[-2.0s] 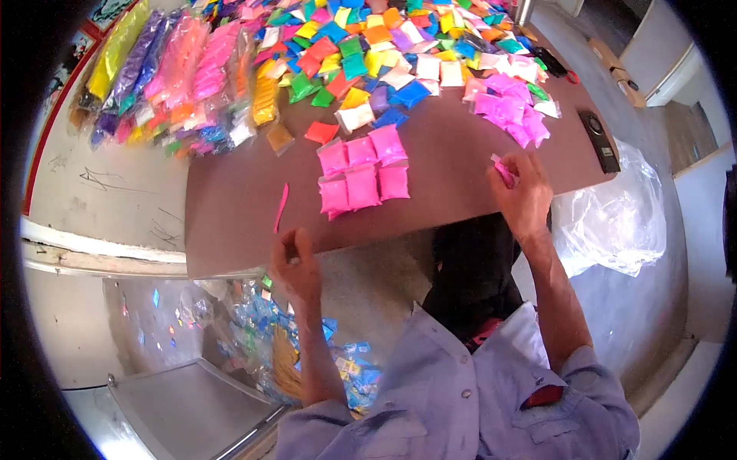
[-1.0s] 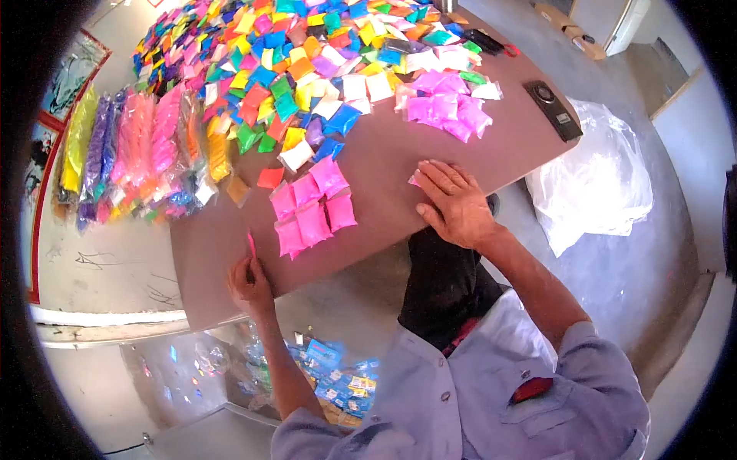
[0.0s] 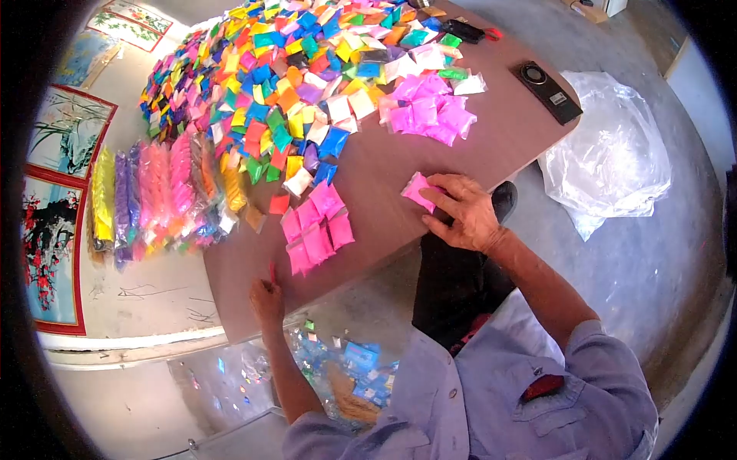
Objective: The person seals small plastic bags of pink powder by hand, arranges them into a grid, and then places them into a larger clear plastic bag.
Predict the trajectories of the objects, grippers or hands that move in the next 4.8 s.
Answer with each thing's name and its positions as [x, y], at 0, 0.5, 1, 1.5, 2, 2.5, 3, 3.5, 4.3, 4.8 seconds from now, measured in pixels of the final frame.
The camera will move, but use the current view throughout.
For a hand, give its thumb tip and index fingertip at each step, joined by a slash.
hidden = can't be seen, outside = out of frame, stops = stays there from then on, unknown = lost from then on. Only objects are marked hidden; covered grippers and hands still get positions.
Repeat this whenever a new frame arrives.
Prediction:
thin pink plastic tool: [273, 274] [389, 203] [406, 178] [414, 179] [414, 189] [398, 190] [395, 199] [397, 202] [393, 194] [387, 189]
small pink powder packet: [420, 191] [421, 192] [422, 191] [423, 191] [422, 192] [418, 195] [417, 194] [410, 193] [406, 190] [403, 189]
left hand: [274, 281]/[268, 286] [383, 218]/[381, 211] [395, 186]/[393, 184] [405, 187]/[401, 184] [405, 197]/[401, 195] [393, 199]/[389, 200] [394, 211]/[391, 210] [396, 216]/[391, 215] [389, 209]/[385, 208] [386, 203]/[382, 201]
right hand: [431, 217]/[425, 192] [431, 214]/[424, 194] [430, 214]/[427, 193] [427, 216]/[426, 192] [428, 208]/[428, 190] [435, 203]/[429, 188] [431, 202]/[427, 185] [430, 201]/[424, 186] [427, 199]/[424, 188] [410, 201]/[414, 183]

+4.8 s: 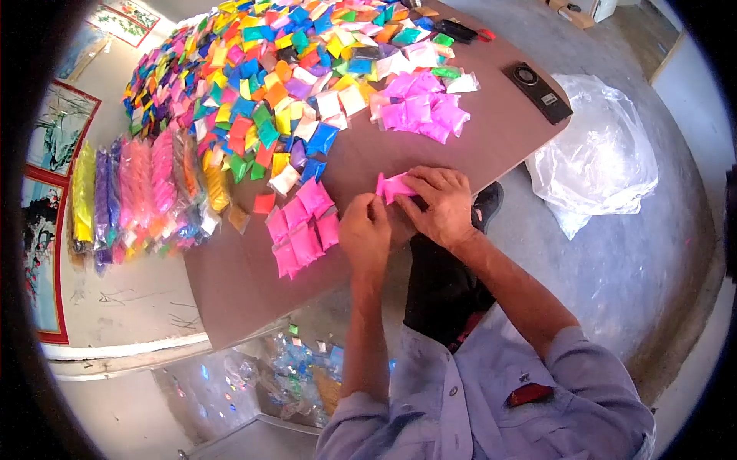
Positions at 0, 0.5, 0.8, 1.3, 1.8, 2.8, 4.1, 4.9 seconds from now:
thin pink plastic tool: [380, 186] [376, 191] [386, 180] [385, 195] [384, 189] [389, 176] hidden [323, 180]
left hand: [378, 201]/[374, 199] [374, 202]/[369, 201] [386, 188]/[383, 186] [380, 210]/[378, 211] [384, 201]/[379, 201] [384, 188]/[380, 190] [403, 196]/[398, 196] [319, 197]/[317, 197]
right hand: [404, 199]/[408, 180] [409, 198]/[410, 182] [404, 202]/[404, 186] [424, 209]/[433, 189] [423, 205]/[426, 186] [422, 206]/[427, 184] [420, 206]/[426, 185] [421, 212]/[425, 183]

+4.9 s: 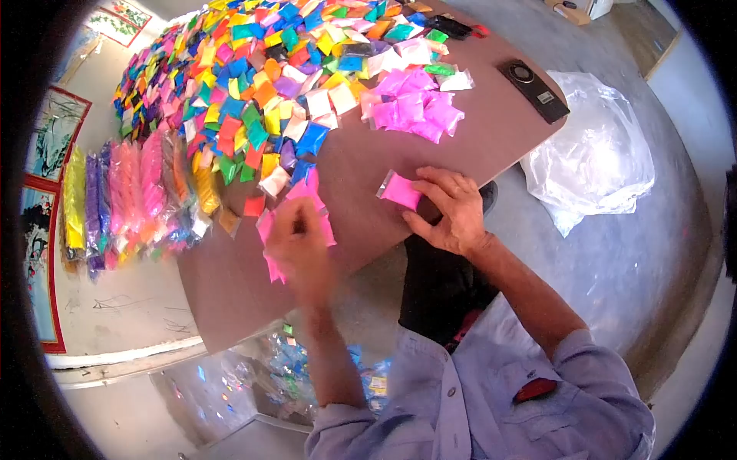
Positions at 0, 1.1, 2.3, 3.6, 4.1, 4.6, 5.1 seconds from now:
thin pink plastic tool: [312, 184] [235, 274] [233, 275] [232, 271] [232, 277] hidden hidden
small pink powder packet: [400, 191] [387, 195] [396, 191] [314, 234] stops
left hand: [308, 202]/[306, 201] [229, 285]/[229, 287] [228, 285]/[228, 287] [227, 282]/[227, 286] [230, 280]/[230, 286] [223, 281]/[222, 284] [230, 281]/[225, 284]
right hand: [413, 215]/[417, 186] [383, 227]/[378, 180] [401, 216]/[393, 186] [324, 249]/[305, 234] [452, 225]/[446, 207] [601, 168]/[603, 163] [590, 136]/[586, 137]

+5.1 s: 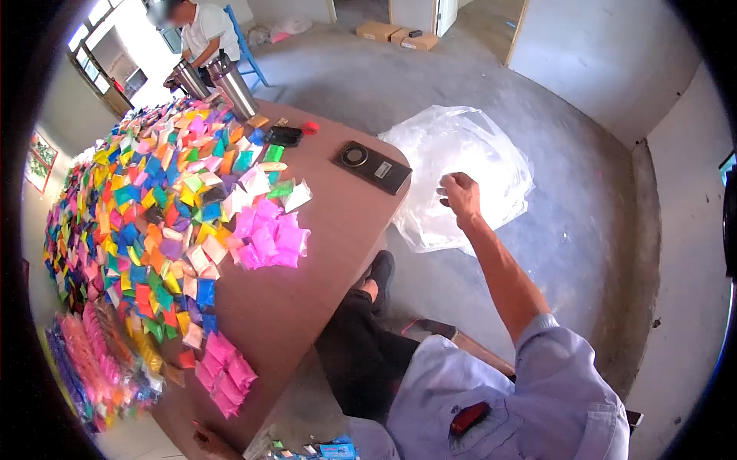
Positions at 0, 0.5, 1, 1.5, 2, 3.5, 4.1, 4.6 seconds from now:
large clear plastic bag: [458, 178] [455, 217] [301, 335] [292, 369] [303, 366] [326, 362] [311, 336] [278, 314]
left hand: [201, 422]/[199, 425] [194, 428]/[177, 428] [260, 410]/[284, 375] [260, 397]/[273, 388] [287, 390]/[302, 387] [316, 319]/[279, 299] [342, 330]/[320, 306] [336, 336]/[321, 310]
right hand: [443, 178]/[441, 180] [511, 213]/[509, 211] [396, 364]/[383, 369] [387, 331]/[379, 323] [354, 361]/[354, 356] [357, 372]/[349, 359] [358, 298]/[353, 303] [310, 267]/[306, 271]

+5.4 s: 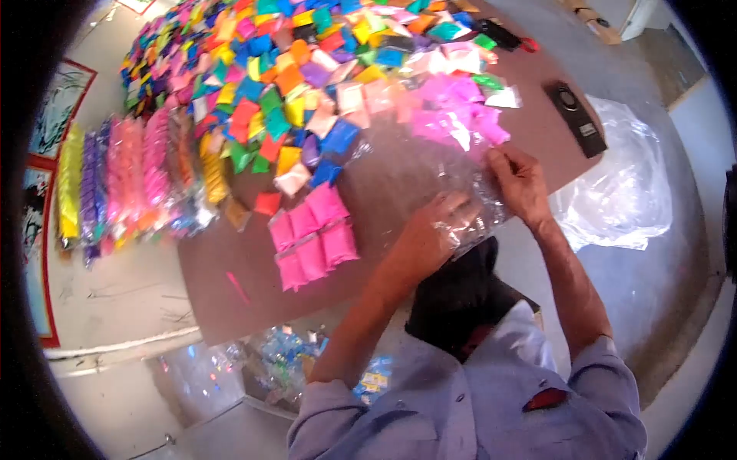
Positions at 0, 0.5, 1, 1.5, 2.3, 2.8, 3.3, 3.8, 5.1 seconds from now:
small pink powder packet: [339, 244] [339, 244] [313, 254] [289, 264] [269, 239] [422, 231] [460, 228] [437, 214] [447, 216]
grid of stacked pink packets: [312, 236] [312, 236] [300, 240] [261, 264] [267, 263] stops
large clear plastic bag: [426, 172] [432, 180] [418, 185] [375, 205] [382, 200] [382, 192] [398, 196] [381, 185] [380, 201]
left hand: [465, 230]/[474, 211] [339, 248]/[328, 233] [355, 232]/[341, 212] [299, 257]/[286, 237] [274, 246]/[263, 226] [416, 244]/[399, 224] [453, 246]/[448, 230] [425, 236]/[421, 216] [420, 237]/[423, 213]
right hand: [491, 153]/[486, 160] [494, 157]/[490, 158] [492, 159]/[491, 157] [445, 173]/[448, 171] [450, 170]/[452, 168] [452, 169]/[449, 171] [457, 164]/[449, 165] [445, 168]/[448, 154] [460, 214]/[459, 189]

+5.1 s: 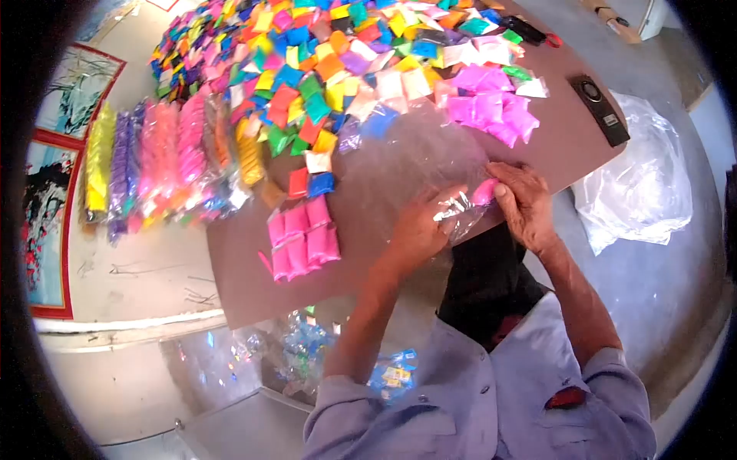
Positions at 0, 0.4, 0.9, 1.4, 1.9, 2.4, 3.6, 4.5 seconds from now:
small pink powder packet: [322, 245] [324, 243] [365, 212] [445, 194] [460, 184] [474, 181] stops
small pink powder packet: hidden hidden hidden [330, 245] [330, 245] [330, 245] [339, 235] [463, 166]
left hand: [458, 214]/[461, 191] [325, 235]/[311, 231] [360, 230]/[350, 207] [441, 206]/[437, 186] [450, 199]/[444, 181] [464, 203]/[464, 180] [347, 240]/[330, 221] [449, 180]/[443, 166]

